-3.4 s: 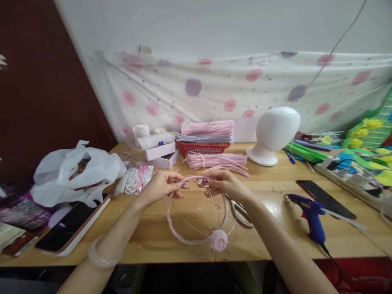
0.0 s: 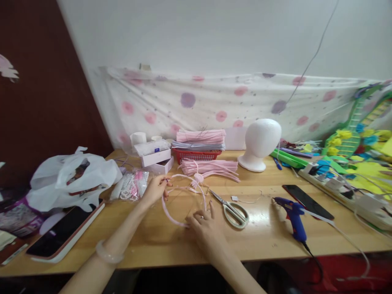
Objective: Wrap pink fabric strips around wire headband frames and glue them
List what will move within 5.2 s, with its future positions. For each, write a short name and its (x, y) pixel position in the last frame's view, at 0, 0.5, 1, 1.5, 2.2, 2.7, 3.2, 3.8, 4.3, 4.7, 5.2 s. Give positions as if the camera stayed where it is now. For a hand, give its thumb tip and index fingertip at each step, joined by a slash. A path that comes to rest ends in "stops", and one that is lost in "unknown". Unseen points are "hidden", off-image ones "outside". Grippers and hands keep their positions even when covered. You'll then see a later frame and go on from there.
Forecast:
pink-wrapped ring frame with wire dome: (184, 201) (197, 186) (192, 197) (168, 211) (152, 209) (170, 195) (180, 193) stops
pink fuzzy strip: hidden hidden hidden hidden hidden (218, 136) (178, 196) (185, 202) (187, 213) (189, 222) (186, 213)
left hand: (174, 181)/(173, 178) (172, 181)/(169, 191) (164, 180)/(161, 196) (145, 182)/(138, 200) (128, 201)/(125, 191) (158, 186)/(164, 177) (170, 204)/(170, 179) (170, 206)/(173, 206) (172, 216)/(170, 217) (169, 223)/(167, 226) (157, 216)/(155, 217)
right hand: (185, 227)/(182, 221) (228, 173)/(218, 176) (220, 173)/(212, 177) (197, 182)/(196, 196) (204, 161)/(204, 157) (223, 137)/(220, 141) (189, 189)/(190, 194) (195, 194)/(193, 200) (212, 206)/(202, 205) (218, 219)/(214, 222) (215, 211)/(213, 214)

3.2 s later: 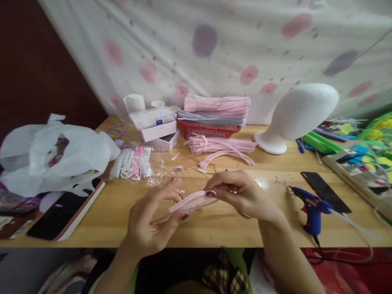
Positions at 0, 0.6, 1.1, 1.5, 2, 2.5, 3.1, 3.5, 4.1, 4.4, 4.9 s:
pink fuzzy strip: (191, 202) (200, 210) (203, 225) (205, 234) (198, 214) (202, 221) (205, 213) (209, 213) (204, 216) (207, 215) (207, 214)
left hand: (180, 209)/(180, 182) (180, 213)/(184, 212) (182, 227)/(181, 228) (180, 236)/(176, 243) (163, 217)/(161, 221) (186, 227)/(185, 218) (180, 214)/(179, 213) (184, 213)/(186, 211) (194, 215)/(192, 215) (196, 214)/(195, 213) (192, 209)/(194, 215)
right hand: (205, 192)/(206, 196) (215, 202)/(209, 206) (234, 214)/(224, 218) (241, 230)/(237, 237) (232, 211)/(230, 216) (235, 214)/(233, 221) (232, 207)/(230, 211) (228, 210)/(227, 195) (217, 213)/(215, 217) stops

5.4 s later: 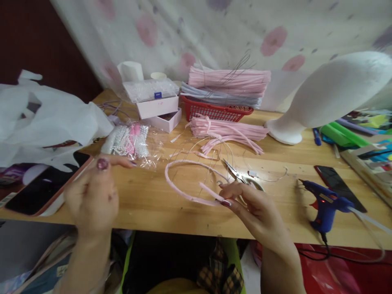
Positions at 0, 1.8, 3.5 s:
pink-wrapped ring frame with wire dome: (200, 171) (187, 180) (189, 177)
pink fuzzy strip: (214, 194) hidden (249, 157)
blue hot glue gun: (326, 203) (326, 203) (258, 248)
left hand: (98, 162)/(123, 166) (158, 182)/(153, 179) (174, 195)/(164, 189)
right hand: (224, 199)/(223, 204) (294, 134)/(299, 130) (250, 268)/(248, 253)

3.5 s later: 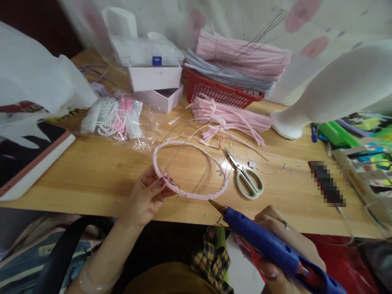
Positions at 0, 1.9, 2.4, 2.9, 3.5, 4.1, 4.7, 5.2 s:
pink-wrapped ring frame with wire dome: (192, 165) (190, 167) (191, 167) (194, 165) (194, 167) (187, 166) (187, 167) (183, 167)
pink fuzzy strip: (252, 149) (252, 149) (252, 149) (252, 149) (252, 149) (242, 146) (233, 143) (241, 201)
blue hot glue gun: (273, 249) hidden hidden hidden (317, 173) (280, 176) stops
left hand: (174, 184)/(160, 177) (169, 183)/(163, 179) (170, 183)/(163, 179) (170, 184)/(162, 180) (166, 183)/(161, 174) (162, 181)/(158, 173) (160, 182)/(155, 178) (158, 183)/(155, 180)

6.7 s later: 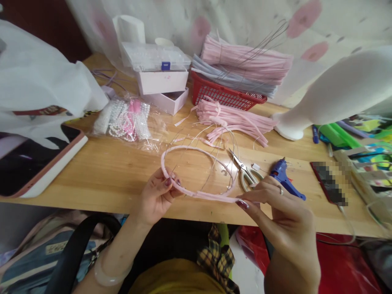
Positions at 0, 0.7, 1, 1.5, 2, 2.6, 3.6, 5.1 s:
pink fuzzy strip: (227, 198) (227, 200) (225, 199) (224, 199) (223, 199) (224, 198) (227, 227) (214, 206)
left hand: (174, 182)/(169, 178) (176, 180)/(173, 174) (178, 180)/(173, 174) (177, 180)/(174, 175) (177, 181)/(173, 175) (177, 181)/(174, 175) (178, 179)/(174, 175) (182, 185)/(178, 181)
right hand: (240, 199)/(240, 204) (232, 200)/(231, 203) (233, 198)/(230, 204) (230, 196)/(228, 200) (230, 194)/(227, 200) (229, 195)/(228, 201) (199, 217)/(214, 213) (216, 203)/(224, 190)

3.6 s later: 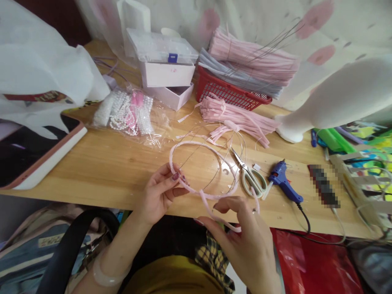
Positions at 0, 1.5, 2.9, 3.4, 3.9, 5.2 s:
pink-wrapped ring frame with wire dome: (205, 165) (206, 165) (387, 98) outside outside (342, 89)
pink fuzzy strip: (228, 225) (217, 202) (278, 169) (268, 169) (272, 169) (257, 159)
left hand: (183, 176)/(179, 172) (188, 182)/(183, 178) (280, 153)/(273, 160) (268, 150)/(275, 161) (272, 156)/(277, 163) (260, 142)/(249, 146)
right hand: (203, 214)/(218, 211) (220, 201)/(227, 189) (280, 172)/(292, 176) (274, 173)/(277, 174) (274, 171)/(282, 176) (265, 160)/(266, 166)

